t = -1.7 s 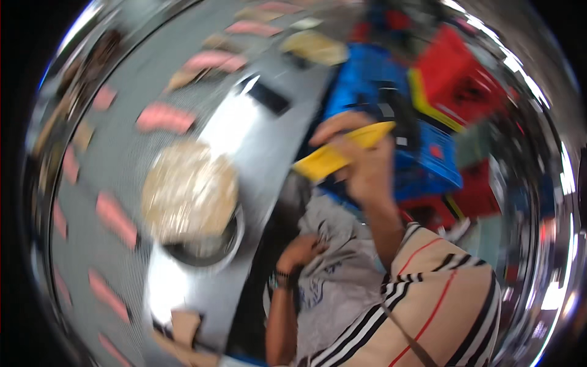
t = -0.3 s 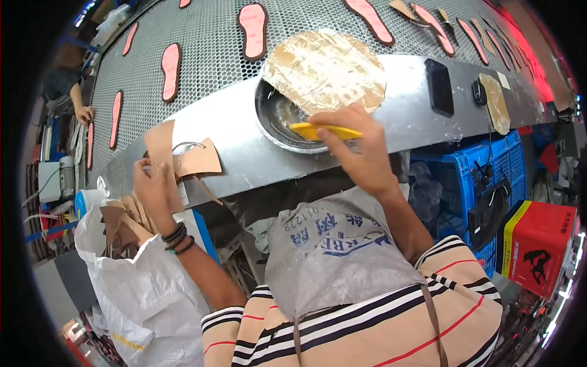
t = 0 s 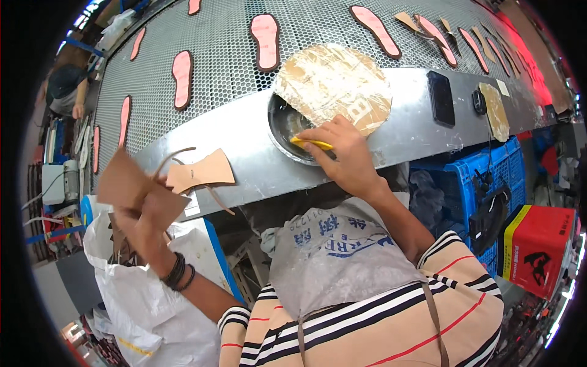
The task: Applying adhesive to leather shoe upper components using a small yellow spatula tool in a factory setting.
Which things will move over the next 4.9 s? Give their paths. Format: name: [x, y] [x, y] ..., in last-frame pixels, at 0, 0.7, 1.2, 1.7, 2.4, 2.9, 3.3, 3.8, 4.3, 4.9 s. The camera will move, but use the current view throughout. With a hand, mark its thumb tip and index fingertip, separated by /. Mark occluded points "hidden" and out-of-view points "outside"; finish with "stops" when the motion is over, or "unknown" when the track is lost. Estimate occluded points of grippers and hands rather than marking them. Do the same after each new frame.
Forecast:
yellow glue spatula: [312, 144] [324, 120] [312, 146] [323, 115] [322, 126] [319, 135] [313, 144] [311, 132] [301, 174] [309, 172]
tan leather shoe upper: [142, 191] [256, 196] [259, 209] [236, 175] [234, 197] [252, 205] [258, 250] [223, 205] [227, 208] [214, 189]
left hand: [153, 192]/[141, 174] [270, 202]/[279, 191] [269, 208]/[278, 194] [231, 167]/[227, 158] [233, 193]/[217, 174] [253, 204]/[232, 189] [264, 256]/[254, 240] [236, 202]/[219, 184] [241, 201]/[221, 185] [226, 178]/[215, 160]
right hand: [309, 146]/[306, 138] [324, 110]/[314, 113] [311, 159]/[303, 153] [318, 116]/[317, 107] [317, 123]/[317, 118] [313, 131]/[313, 126] [307, 148]/[307, 139] [305, 137]/[301, 125] [295, 178]/[292, 171] [304, 178]/[296, 168]

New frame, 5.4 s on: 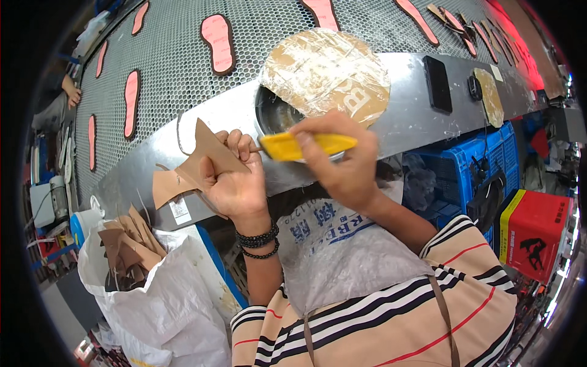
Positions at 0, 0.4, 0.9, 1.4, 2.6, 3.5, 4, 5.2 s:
yellow glue spatula: [307, 145] [365, 133] [445, 139] [324, 135] [395, 167] [340, 143] [320, 146] [319, 140]
tan leather shoe upper: [213, 154] [198, 104] [422, 11] stops
tan leather shoe upper: [174, 183] [174, 183] [174, 183] [184, 201] [264, 130] [269, 212] [263, 222] [259, 216]
metal glue bowl with taped cardboard cover: [314, 97] [314, 97] [314, 97] [314, 97] [345, 107] [337, 105] stops
left hand: [200, 161]/[206, 142] [212, 94]/[225, 71] outside [183, 201]/[177, 194] [277, 113]/[279, 121] [288, 196]/[289, 193] [291, 208]/[293, 200] [239, 184]/[256, 177]
right hand: [304, 138]/[304, 130] [363, 125]/[363, 118] [444, 134]/[444, 126] [318, 138]/[316, 127] [383, 145]/[377, 158] [335, 146]/[331, 136] [312, 165]/[304, 153] [315, 140]/[315, 129]

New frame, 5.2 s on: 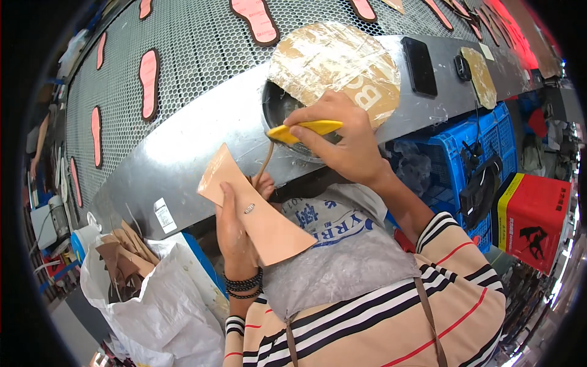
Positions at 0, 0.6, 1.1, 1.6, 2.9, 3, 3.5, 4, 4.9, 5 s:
yellow glue spatula: [305, 130] [323, 137] [297, 190] [308, 214] [433, 145] [440, 142] [391, 125] [382, 135] [308, 145] [308, 144]
tan leather shoe upper: [251, 208] [206, 215] [211, 212] [210, 205] outside outside outside stops
tan leather shoe upper: hidden hidden hidden hidden hidden hidden hidden [133, 201] [161, 232] [164, 222]
left hand: [231, 180]/[248, 172] [222, 213]/[200, 192] [229, 207]/[205, 189] [228, 198]/[200, 180] outside outside [143, 248]/[121, 241] [176, 179]/[160, 172] [154, 230]/[145, 187] [160, 202]/[165, 183]
right hand: [301, 131]/[300, 120] [315, 138]/[311, 128] [288, 199]/[283, 190] [298, 217]/[295, 210] [428, 137]/[430, 131] [437, 139]/[438, 133] [399, 115]/[394, 107] [388, 127]/[382, 118] [303, 147]/[299, 138] [304, 146]/[298, 135]

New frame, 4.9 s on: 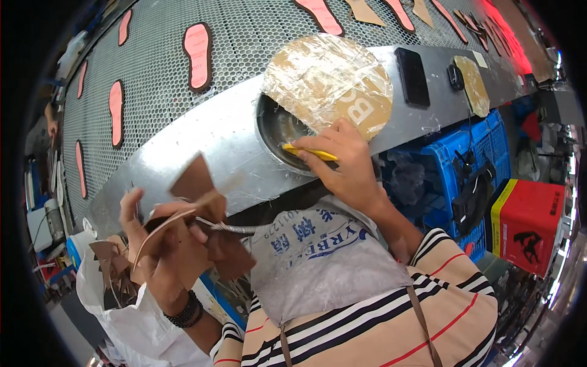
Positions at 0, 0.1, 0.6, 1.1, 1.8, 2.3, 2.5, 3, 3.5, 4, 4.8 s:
yellow glue spatula: [310, 152] [310, 152] [313, 148] [318, 152] [311, 146] [320, 149] [314, 150] [314, 153] [302, 145] [299, 158] [284, 203]
tan leather shoe upper: [170, 237] [171, 226] [123, 214] [113, 262] [212, 252] [245, 227] [246, 231] [243, 228] [227, 217] [244, 240] [193, 233]
brown bow shoe upper with braided cord: [213, 220] [214, 231] [165, 197] [145, 208] [119, 225] stops
left hand: [165, 235]/[152, 192] [168, 208]/[171, 188] [105, 200]/[114, 183] [101, 275]/[104, 254] [197, 224]/[211, 213] [268, 204]/[272, 206] [273, 208]/[277, 214] [258, 200]/[266, 202] [204, 187]/[218, 186] [222, 220]/[231, 207] [207, 234]/[178, 211]
right hand: [306, 155]/[302, 146] [306, 153]/[301, 143] [309, 145]/[304, 135] [314, 151]/[312, 142] [305, 148]/[304, 138] [310, 149]/[311, 142] [306, 153]/[300, 145] [308, 176]/[300, 163] [293, 147]/[294, 137] [291, 155]/[289, 149] [270, 208]/[267, 195]

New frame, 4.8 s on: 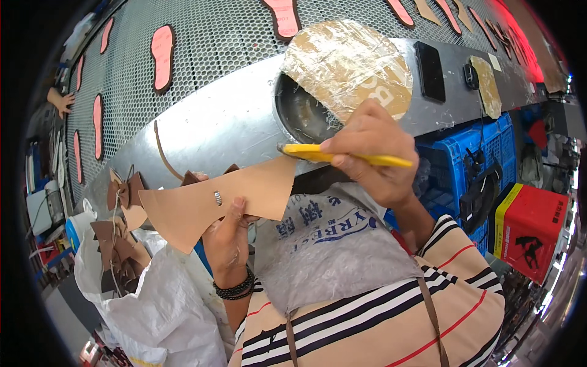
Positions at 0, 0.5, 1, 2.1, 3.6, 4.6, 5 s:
yellow glue spatula: [345, 156] [335, 157] [337, 136] [430, 150] [324, 138] [334, 123] [359, 156]
tan leather shoe upper: [218, 198] [221, 200] [212, 154] outside [407, 6] stops
tan leather shoe upper: hidden hidden hidden hidden [89, 231] [276, 222] [266, 209]
left hand: [236, 199]/[204, 174] [241, 197]/[208, 176] [220, 146]/[218, 127] outside [82, 206]/[63, 193] [295, 206]/[300, 204] [273, 186]/[280, 180]
right hand: [330, 161]/[328, 148] [317, 176]/[317, 163] [329, 141]/[329, 132] [428, 141]/[430, 135] [318, 142]/[316, 131] [324, 131]/[321, 120] [349, 169]/[345, 155]

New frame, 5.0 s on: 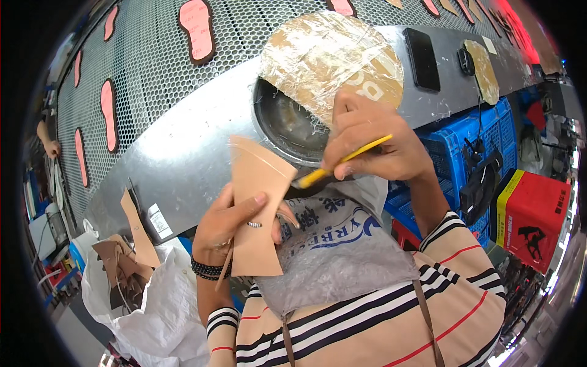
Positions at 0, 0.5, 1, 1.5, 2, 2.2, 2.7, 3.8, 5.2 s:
yellow glue spatula: [343, 161] [319, 151] [302, 155] [287, 174] [296, 203] [286, 195] [286, 163] [393, 139] [321, 134]
tan leather shoe upper: [256, 213] [245, 197] [233, 241] [208, 205] [206, 207] [203, 207] [174, 184] outside outside
tan leather shoe upper: [138, 229] [138, 229] [138, 229] [138, 229] [138, 229] [138, 229] [138, 229] [138, 229] [253, 224]
left hand: [261, 190]/[269, 181] [245, 175]/[250, 168] [238, 253]/[247, 234] [221, 207]/[207, 185] [220, 207]/[208, 184] [218, 207]/[209, 184] [178, 168]/[167, 149] [156, 82]/[148, 71] [278, 212]/[280, 194]
right hand: [333, 175]/[329, 161] [305, 147]/[305, 145] [291, 159]/[293, 152] [276, 185]/[273, 169] [285, 225]/[280, 208] [274, 208]/[268, 197] [286, 157]/[284, 150] [395, 127]/[389, 122] [312, 133]/[305, 130]

